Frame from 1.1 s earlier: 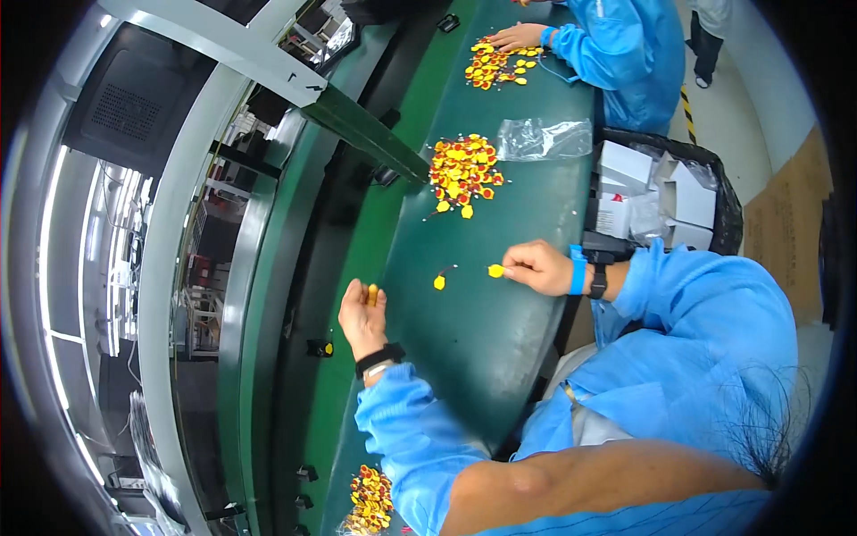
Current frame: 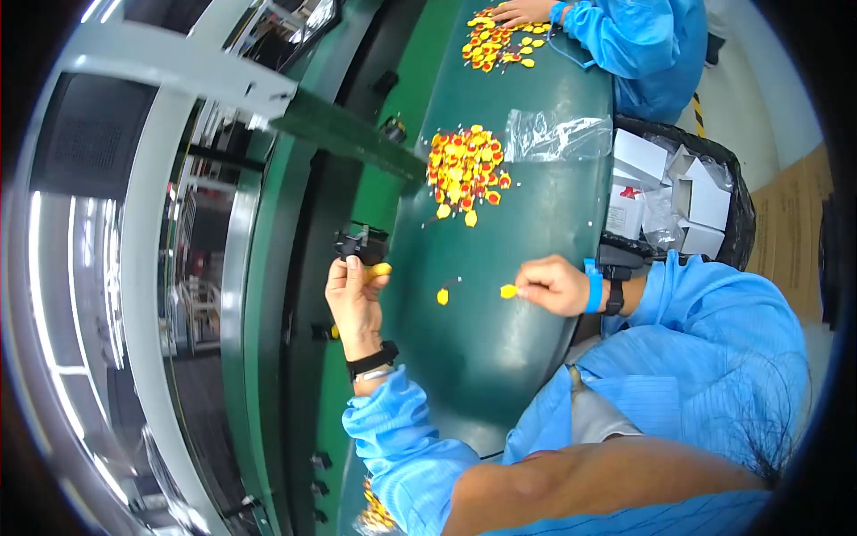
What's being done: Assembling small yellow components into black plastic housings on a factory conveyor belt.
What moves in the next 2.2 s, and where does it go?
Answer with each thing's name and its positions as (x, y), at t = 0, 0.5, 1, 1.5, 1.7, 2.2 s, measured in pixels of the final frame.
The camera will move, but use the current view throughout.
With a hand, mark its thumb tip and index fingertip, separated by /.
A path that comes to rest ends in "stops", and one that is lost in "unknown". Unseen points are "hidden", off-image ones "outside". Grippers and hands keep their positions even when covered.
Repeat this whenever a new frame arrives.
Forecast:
yellow hexagonal component: (508, 291) (503, 338) (499, 416) (496, 420) (495, 419) (504, 424)
black plastic housing: (362, 244) (448, 383) (484, 411) (480, 414) (479, 414) (487, 420)
left hand: (352, 258)/(359, 260) (455, 398)/(446, 394) (499, 426)/(489, 422) (501, 427)/(491, 428) (498, 426)/(489, 428) (506, 428)/(500, 430)
right hand: (523, 295)/(525, 294) (517, 336)/(518, 339) (515, 415)/(516, 416) (509, 419)/(518, 419) (506, 420)/(516, 417) (508, 427)/(508, 416)

